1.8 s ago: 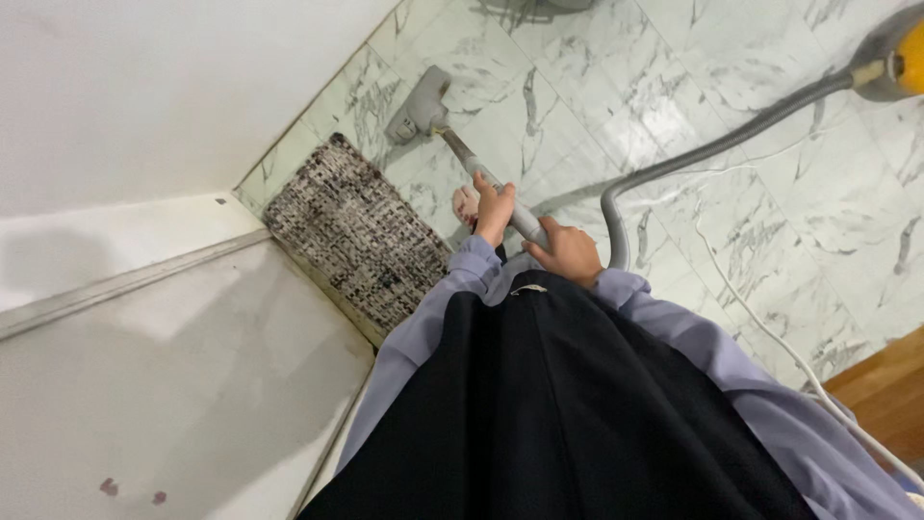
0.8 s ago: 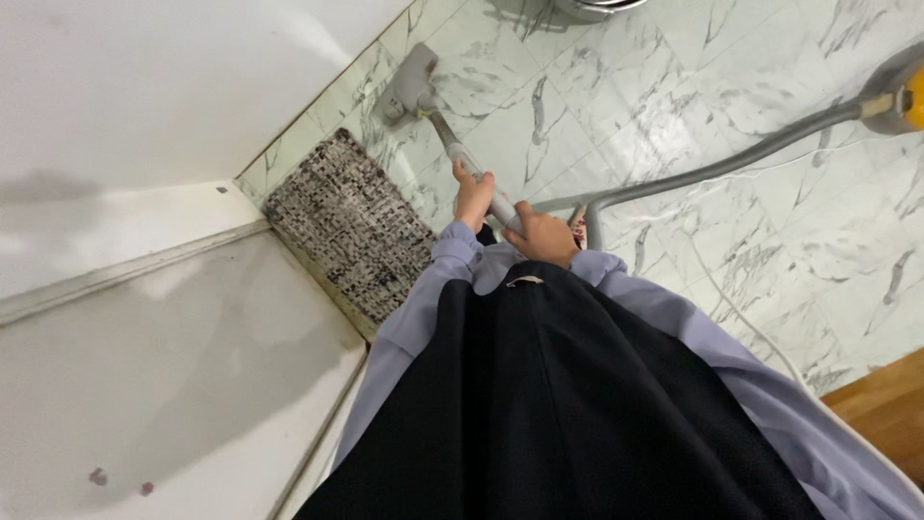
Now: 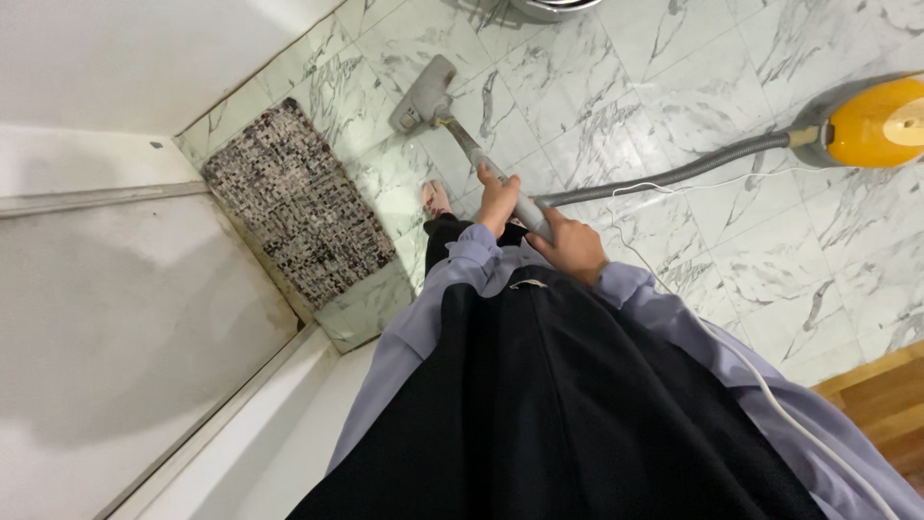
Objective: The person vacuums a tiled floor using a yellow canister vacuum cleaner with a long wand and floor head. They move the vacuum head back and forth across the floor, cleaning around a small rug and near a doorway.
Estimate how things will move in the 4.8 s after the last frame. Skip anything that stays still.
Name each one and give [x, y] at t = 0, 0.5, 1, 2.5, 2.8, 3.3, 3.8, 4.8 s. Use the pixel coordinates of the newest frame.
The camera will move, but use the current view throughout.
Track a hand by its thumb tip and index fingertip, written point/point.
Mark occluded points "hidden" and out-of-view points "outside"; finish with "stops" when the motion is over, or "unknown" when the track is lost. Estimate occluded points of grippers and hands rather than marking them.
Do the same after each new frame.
grey vacuum wand with floor head: [479, 157] [472, 125] [424, 63] [535, 111] [532, 92] [497, 15] outside [514, 48]
left hand: [515, 179]/[481, 166] [506, 157]/[476, 143] [467, 91]/[432, 75] [574, 140]/[535, 123] [565, 126]/[528, 109] [530, 53]/[493, 39] outside [547, 82]/[509, 67]
right hand: [529, 239]/[544, 209] [513, 208]/[531, 191] [460, 148]/[484, 131] [582, 198]/[603, 186] [574, 181]/[598, 166] [532, 106]/[558, 98] [501, 48]/[528, 47] [556, 139]/[579, 128]

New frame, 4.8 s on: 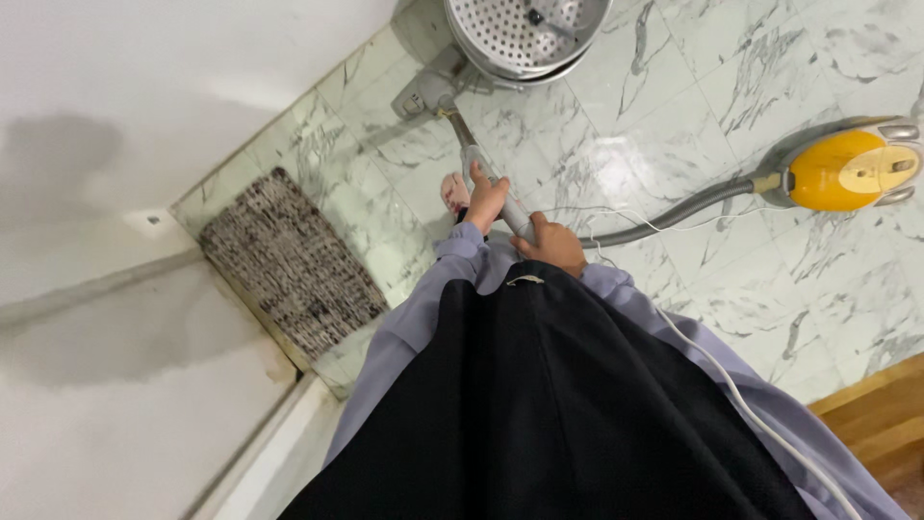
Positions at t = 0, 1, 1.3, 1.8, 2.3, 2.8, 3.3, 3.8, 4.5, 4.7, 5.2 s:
grey vacuum wand with floor head: [472, 155] [508, 257] [455, 274] [404, 300] [423, 305] [524, 309] [551, 327] [500, 389] [469, 434] [480, 433] [552, 437]
left hand: [506, 179]/[472, 161] [543, 290]/[558, 281] [501, 304]/[503, 289] [449, 332]/[446, 314] [465, 336]/[463, 320] [576, 334]/[573, 324] [610, 340]/[601, 331] [556, 382]/[548, 373] [522, 419]/[513, 411] [528, 412]/[522, 407] [599, 415]/[592, 409]
right hand: [513, 241]/[535, 226] [586, 333]/[592, 308] [536, 337]/[537, 310] [470, 360]/[477, 331] [492, 363]/[500, 335] [617, 362]/[618, 334] [660, 378]/[642, 341] [596, 411]/[567, 389] [551, 455]/[536, 429] [562, 452]/[548, 425] [642, 438]/[622, 411]

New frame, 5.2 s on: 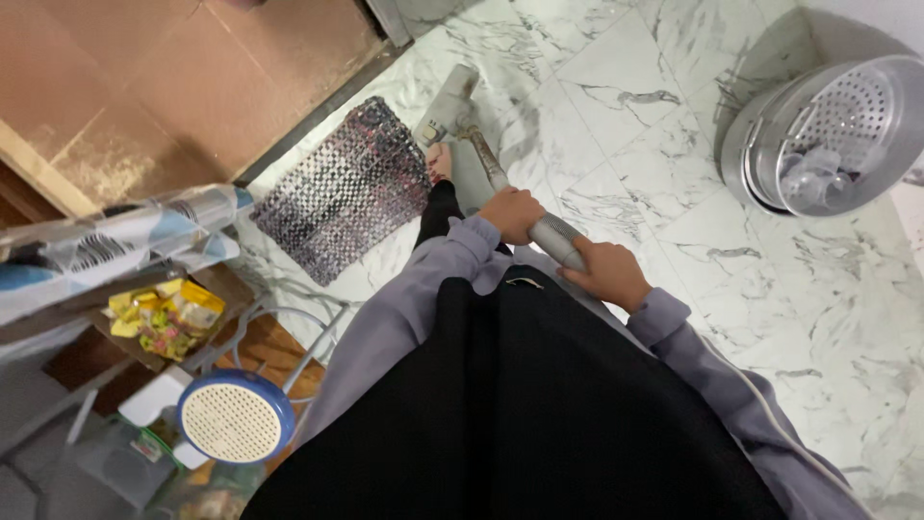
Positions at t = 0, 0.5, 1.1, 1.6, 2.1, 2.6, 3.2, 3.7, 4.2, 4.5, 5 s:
grey vacuum wand with floor head: [500, 182] [462, 176] [301, 137] [289, 106] [286, 58] [263, 11] [244, 64] [196, 125] [134, 140] [118, 140] [183, 110]
left hand: [530, 234]/[533, 226] [509, 224]/[508, 215] [362, 176]/[366, 162] [342, 167]/[350, 141] [337, 106]/[347, 94] [322, 47]/[330, 44] [299, 117]/[306, 99] [260, 152]/[266, 144] [201, 170]/[206, 154] [183, 170]/[188, 151] [246, 134]/[250, 123]
right hand: [559, 272]/[575, 250] [538, 270]/[552, 243] [372, 215]/[396, 202] [336, 191]/[365, 177] [334, 134]/[362, 122] [314, 80]/[342, 69] [292, 140]/[324, 127] [246, 190]/[265, 171] [176, 201]/[203, 182] [175, 192]/[190, 171] [238, 153]/[265, 135]

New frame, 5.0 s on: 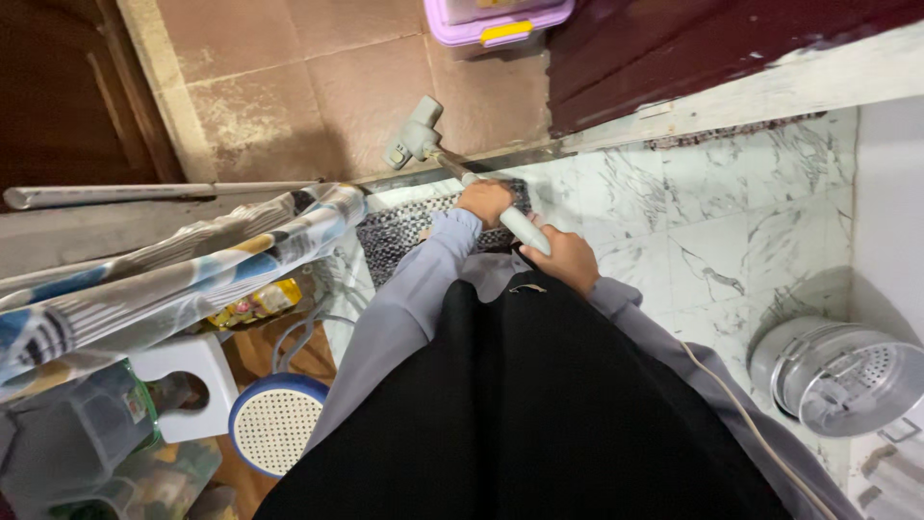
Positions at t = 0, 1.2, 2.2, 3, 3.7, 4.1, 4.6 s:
grey vacuum wand with floor head: [469, 179] [496, 132] [571, 166] [575, 148] [451, 155] [386, 139] [368, 116]
left hand: [497, 214]/[503, 206] [512, 185]/[527, 174] [581, 213]/[599, 204] [575, 190]/[588, 187] [479, 194]/[492, 184] [422, 170]/[433, 157] [406, 145]/[414, 134]
right hand: [522, 250]/[541, 240] [548, 214]/[555, 195] [618, 246]/[632, 242] [607, 231]/[623, 228] [503, 229]/[513, 218] [446, 201]/[462, 186] [445, 174]/[442, 163]

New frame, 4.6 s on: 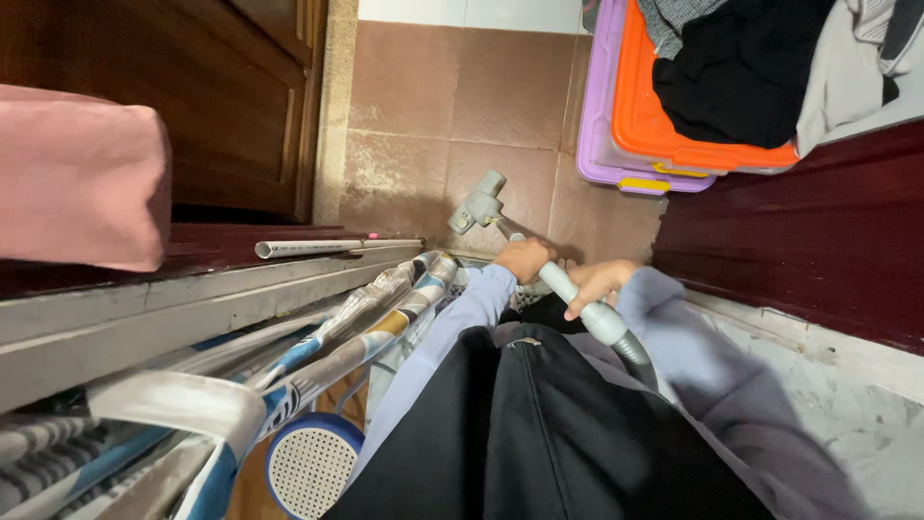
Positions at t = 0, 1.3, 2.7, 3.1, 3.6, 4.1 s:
grey vacuum wand with floor head: [517, 238] [485, 189] [367, 173] [365, 171] [442, 175] [541, 191]
left hand: [538, 271]/[549, 264] [516, 207]/[522, 201] [400, 191]/[405, 187] [400, 189]/[404, 187] [481, 207]/[479, 185] [595, 220]/[565, 200]
right hand: [572, 317]/[567, 300] [555, 227]/[551, 206] [422, 202]/[419, 184] [421, 200]/[420, 180] [506, 212]/[506, 189] [605, 252]/[608, 227]

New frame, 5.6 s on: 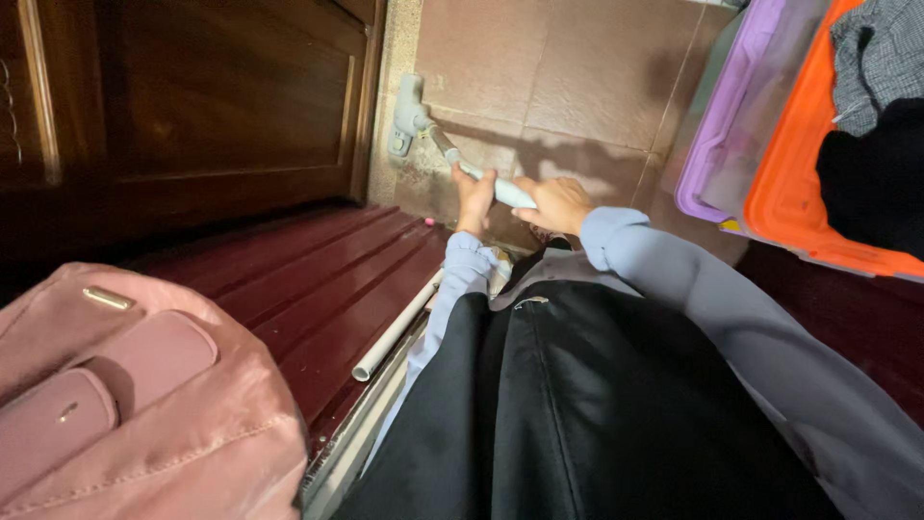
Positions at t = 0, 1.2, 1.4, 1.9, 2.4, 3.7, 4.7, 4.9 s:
grey vacuum wand with floor head: [453, 156] [591, 225] [626, 251] [677, 270] [698, 182] [696, 138] [667, 298] [666, 287]
left hand: [492, 170]/[455, 160] [611, 260]/[581, 221] [639, 289]/[614, 244] [676, 312]/[663, 261] [679, 230]/[672, 181] [671, 193]/[664, 145] [667, 347]/[649, 288] [663, 334]/[648, 278]
right hand: [517, 214]/[512, 185] [620, 326]/[637, 300] [639, 356]/[656, 337] [671, 375]/[691, 355] [681, 282]/[707, 269] [663, 239]/[683, 233] [652, 420]/[676, 398] [651, 405]/[675, 383]

